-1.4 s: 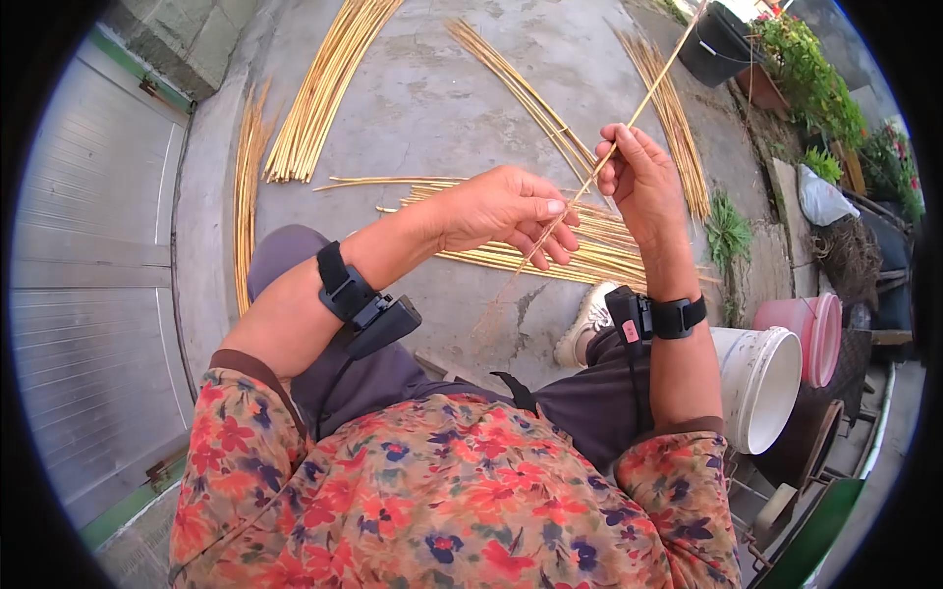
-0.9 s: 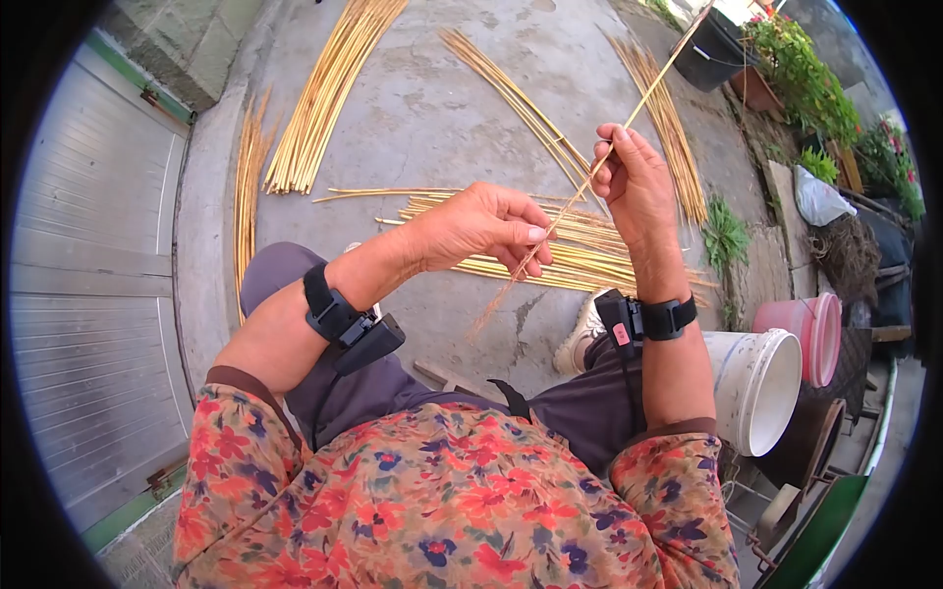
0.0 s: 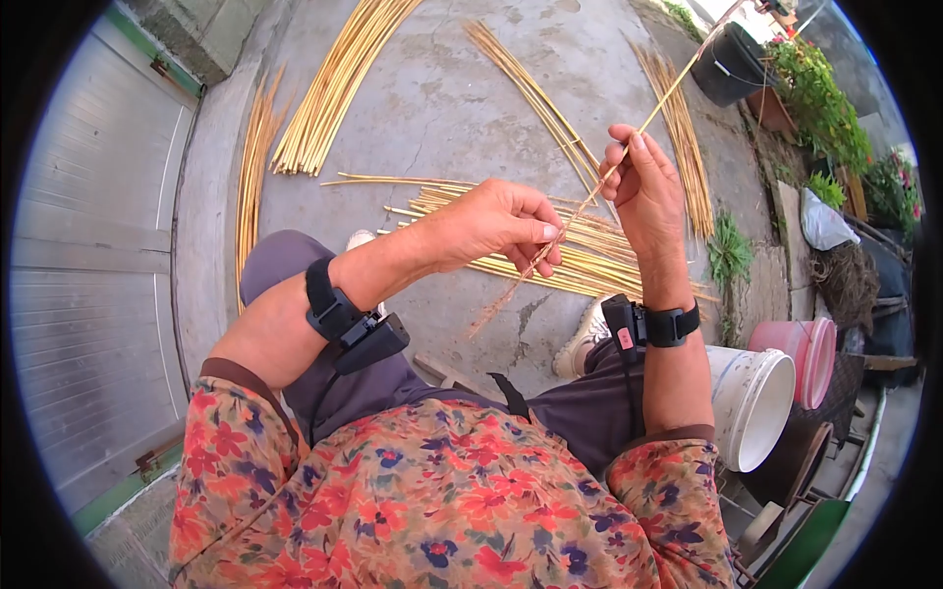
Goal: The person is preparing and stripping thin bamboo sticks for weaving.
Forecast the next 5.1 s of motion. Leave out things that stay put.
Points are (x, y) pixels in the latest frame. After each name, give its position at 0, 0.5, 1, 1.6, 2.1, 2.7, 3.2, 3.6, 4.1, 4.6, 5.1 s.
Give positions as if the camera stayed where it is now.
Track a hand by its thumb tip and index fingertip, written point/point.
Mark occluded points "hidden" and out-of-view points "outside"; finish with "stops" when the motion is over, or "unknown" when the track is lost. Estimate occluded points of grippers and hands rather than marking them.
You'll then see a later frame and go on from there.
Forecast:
thin bamboo stick: (637, 137) (628, 142) (641, 143) (674, 155) (651, 153) stops
left hand: (559, 225)/(562, 241) (551, 237)/(551, 243) (542, 222)/(546, 232) (547, 258)/(546, 262) (563, 246)/(563, 250) (548, 242)/(555, 248) (560, 243)/(562, 251) unknown
right hand: (640, 138)/(612, 132) (635, 139)/(606, 136) (645, 143)/(616, 137) (674, 154)/(649, 145) (653, 151)/(629, 144) (660, 149)/(635, 142) (655, 151)/(631, 146) stops

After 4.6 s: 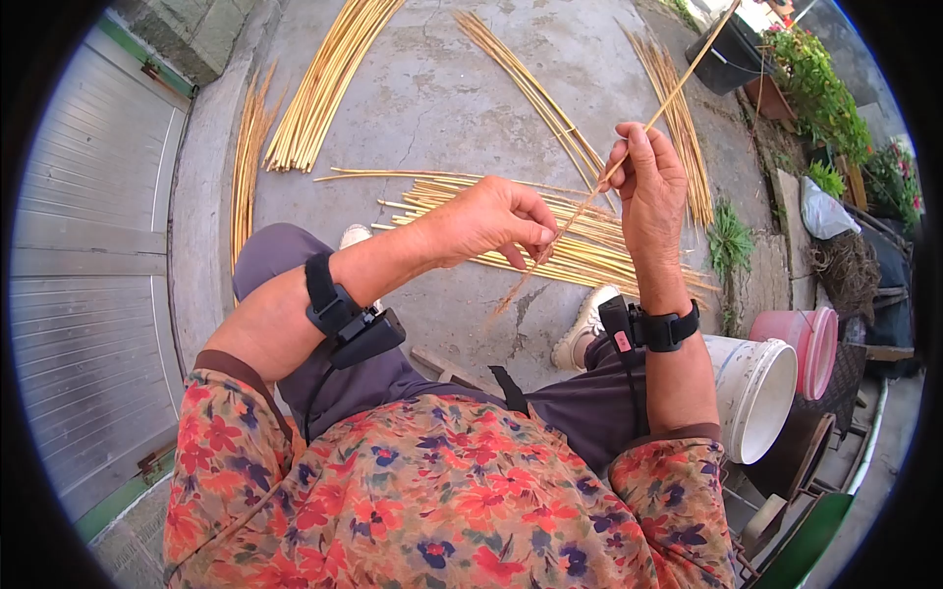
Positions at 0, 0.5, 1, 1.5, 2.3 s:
thin bamboo stick: (642, 134) (645, 135) (671, 139) (654, 138) (640, 132)
left hand: (553, 234)/(554, 241) (542, 222)/(545, 225) (538, 222)/(540, 234) (547, 244)/(555, 240) (531, 237)/(531, 243)
right hand: (640, 131)/(617, 130) (644, 133)/(618, 131) (674, 135)/(650, 128) (656, 133)/(632, 126) (643, 128)/(619, 123)

